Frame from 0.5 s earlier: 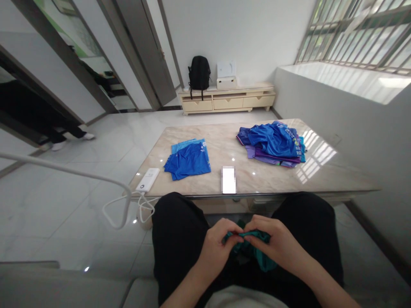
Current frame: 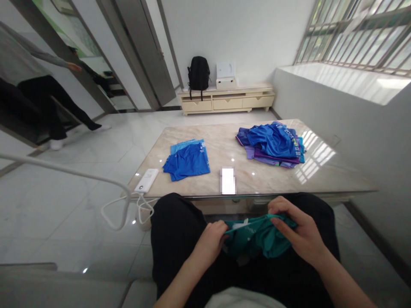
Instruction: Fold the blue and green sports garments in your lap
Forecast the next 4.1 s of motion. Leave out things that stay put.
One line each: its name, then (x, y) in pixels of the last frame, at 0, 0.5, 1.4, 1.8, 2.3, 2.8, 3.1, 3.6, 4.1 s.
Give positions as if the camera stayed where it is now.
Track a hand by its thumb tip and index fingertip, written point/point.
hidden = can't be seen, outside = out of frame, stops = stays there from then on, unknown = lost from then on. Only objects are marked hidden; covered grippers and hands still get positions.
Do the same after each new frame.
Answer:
teal green sports garment: (256, 237) (250, 227) (247, 230) (242, 226) (238, 236) (238, 237) (239, 238) (242, 240) (244, 233)
left hand: (227, 236)/(230, 237) (209, 218)/(213, 212) (213, 229)/(214, 224) (221, 227)/(218, 220) (238, 233)/(237, 226) (240, 234)/(236, 227) (237, 233)/(239, 231) (234, 224)/(238, 225) (238, 224)/(237, 217)
right hand: (272, 217)/(271, 216) (283, 203)/(281, 199) (282, 205)/(278, 200) (266, 209)/(264, 206) (239, 231)/(238, 230) (242, 235)/(235, 233) (247, 226)/(242, 215) (242, 234)/(243, 236) (249, 226)/(244, 226)

